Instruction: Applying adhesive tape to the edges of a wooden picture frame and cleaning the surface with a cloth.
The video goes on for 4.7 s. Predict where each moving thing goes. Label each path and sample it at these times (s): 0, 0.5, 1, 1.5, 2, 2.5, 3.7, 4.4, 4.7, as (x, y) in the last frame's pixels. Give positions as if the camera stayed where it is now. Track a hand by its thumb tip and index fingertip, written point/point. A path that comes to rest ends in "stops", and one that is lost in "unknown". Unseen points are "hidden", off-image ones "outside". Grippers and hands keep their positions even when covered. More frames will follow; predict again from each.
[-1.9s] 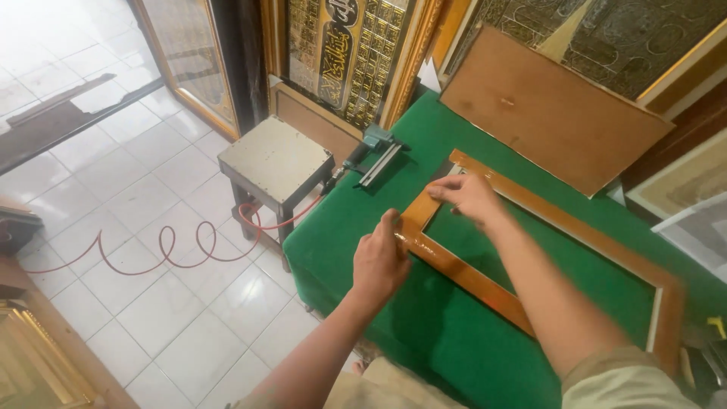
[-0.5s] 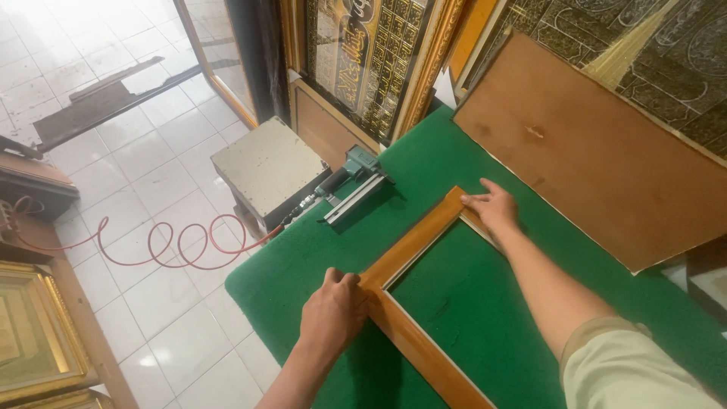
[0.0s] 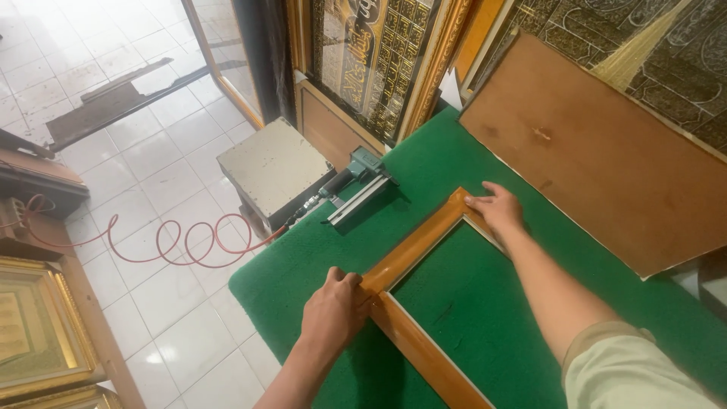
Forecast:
brown adhesive tape roll: (354, 293) (354, 293) (356, 294) (340, 315) (347, 307) (360, 300) (364, 299) (333, 332) (331, 328)
left hand: (366, 305)/(357, 281) (370, 302)/(358, 280) (365, 307)/(358, 282) (350, 313)/(338, 302) (358, 321)/(343, 305) (367, 306)/(354, 300) (366, 305)/(354, 297) (347, 351)/(328, 304) (340, 346)/(327, 311)
right hand: (466, 199)/(484, 183) (463, 197)/(481, 185) (462, 199)/(494, 181) (460, 194)/(481, 195) (458, 195)/(484, 194) (467, 203)/(472, 193) (388, 280)/(395, 248) (360, 340)/(348, 302) (363, 335)/(341, 308)

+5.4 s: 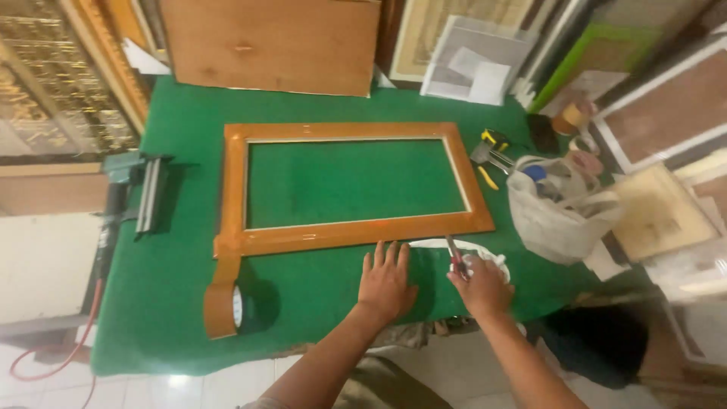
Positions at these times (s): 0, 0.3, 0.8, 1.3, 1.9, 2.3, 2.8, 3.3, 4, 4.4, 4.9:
brown adhesive tape roll: (224, 309) (224, 309) (224, 309) (224, 309) (224, 309) (224, 309) (209, 295) (192, 297) (194, 277) (200, 260) (205, 222)
red utility knife: (457, 259) (466, 251) (254, 242) (241, 253) (243, 250) (274, 252) (293, 271) (289, 268) (283, 263) stops
left hand: (417, 290)/(404, 245) (407, 278)/(393, 236) (199, 272)/(190, 271) (201, 267)/(210, 248) (203, 266)/(213, 252) (208, 262)/(216, 254) (229, 285)/(224, 300) (202, 289)/(202, 299) (219, 285)/(188, 277) (220, 261)/(188, 251) (224, 209)/(203, 213)
right hand: (451, 275)/(466, 261) (459, 254)/(474, 247) (254, 251)/(262, 249) (244, 264)/(259, 259) (244, 260)/(261, 253) (274, 259)/(289, 257) (286, 272)/(287, 255) (203, 255)/(200, 289) (202, 178)/(207, 161) (211, 130)/(213, 121) (216, 114)/(218, 102)

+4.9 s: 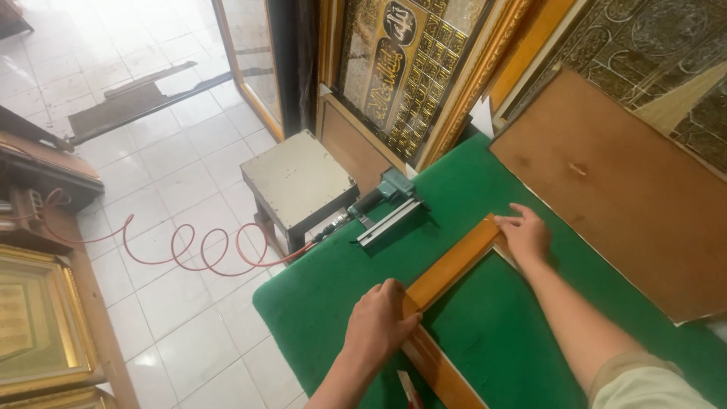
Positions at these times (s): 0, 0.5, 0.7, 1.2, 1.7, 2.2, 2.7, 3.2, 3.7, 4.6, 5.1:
brown adhesive tape roll: (398, 306) (402, 299) (402, 298) (405, 299) (407, 297) (429, 249) (420, 267) (409, 290) (415, 300) (408, 296) (408, 298)
left hand: (421, 316)/(405, 297) (424, 306)/(404, 288) (421, 302)/(403, 290) (422, 305)/(403, 288) (423, 305)/(405, 288) (427, 223)/(407, 227) (436, 245)/(410, 234) (432, 303)/(416, 282) (433, 312)/(416, 293) (425, 307)/(408, 289) (425, 309)/(408, 292)
right hand: (497, 218)/(510, 207) (499, 216)/(513, 206) (500, 216)/(511, 206) (492, 214)/(500, 217) (509, 221)/(505, 213) (513, 219)/(498, 248) (504, 200)/(505, 209) (500, 216)/(504, 208) (501, 218)/(499, 228) (497, 218)/(498, 230) (499, 221)/(498, 218)

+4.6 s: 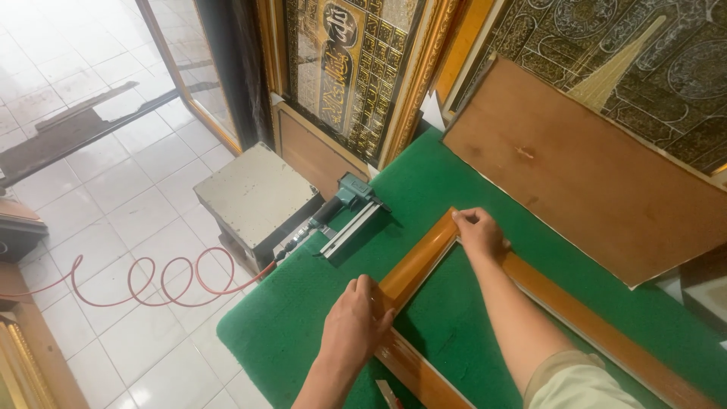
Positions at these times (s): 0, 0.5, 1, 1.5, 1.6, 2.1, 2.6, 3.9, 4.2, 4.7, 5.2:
brown adhesive tape roll: (376, 303) (376, 305) (372, 309) (331, 371) (330, 371) (336, 363) (349, 350) (335, 370) (337, 368) stops
white cloth: hidden hidden hidden hidden hidden hidden hidden hidden hidden outside (428, 369)
left hand: (393, 313)/(374, 297) (393, 315)/(375, 299) (388, 316)/(370, 305) (352, 387)/(332, 364) (352, 384)/(334, 360) (349, 364)/(334, 356) (351, 346)/(342, 344) (382, 364)/(378, 312) (380, 347)/(379, 323) outside (396, 393)/(398, 359)
right hand: (455, 212)/(458, 223) (459, 212)/(458, 209) (450, 201)/(459, 227) (449, 203)/(459, 220) (450, 204)/(458, 223) (449, 206)/(458, 222) (473, 198)/(462, 205) (403, 267)/(425, 234) (414, 380)/(408, 351) outside (431, 358)/(441, 343)

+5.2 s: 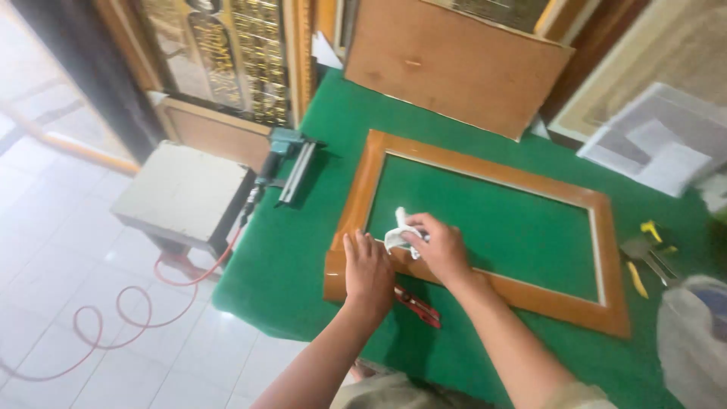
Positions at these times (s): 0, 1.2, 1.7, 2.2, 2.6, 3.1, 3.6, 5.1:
red utility knife: (416, 307) (416, 307) (416, 307) (416, 307) (416, 307) (416, 307) (398, 298) (387, 263)
white cloth: (403, 236) (364, 147) (339, 223) (334, 252) (336, 256) (382, 219) (436, 209) (436, 209)
left hand: (387, 265)/(379, 246) (390, 253)/(362, 227) (335, 273)/(332, 248) (339, 289)/(340, 264) (338, 283)/(341, 267) (339, 289)/(342, 269) (339, 290)/(342, 275) (336, 292)/(339, 276)
right hand: (402, 233)/(405, 220) (367, 140)/(366, 139) (342, 219)/(334, 215) (332, 247)/(326, 240) (323, 251)/(324, 244) (385, 203)/(384, 199) (405, 315)/(412, 302) (393, 279)/(400, 269)

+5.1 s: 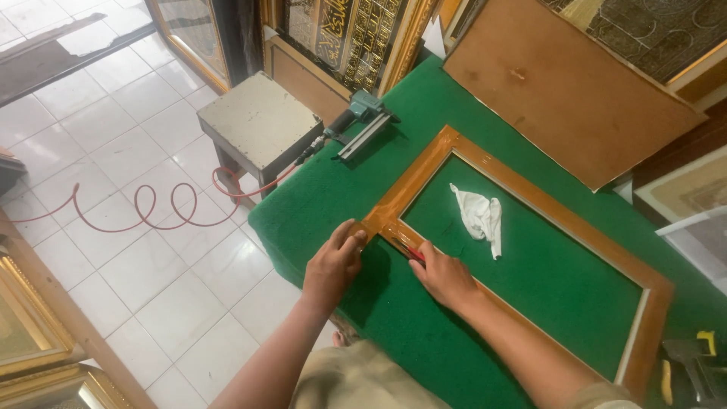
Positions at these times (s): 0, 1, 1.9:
brown adhesive tape roll: (350, 244) (453, 278) hidden
red utility knife: (410, 251) (476, 319) outside
white cloth: (479, 216) (480, 280) (661, 403)
left hand: (354, 251)/(362, 238) (451, 298)/(459, 265) (507, 319)/(523, 305)
right hand: (409, 265)/(420, 259) (484, 295)/(482, 293) outside

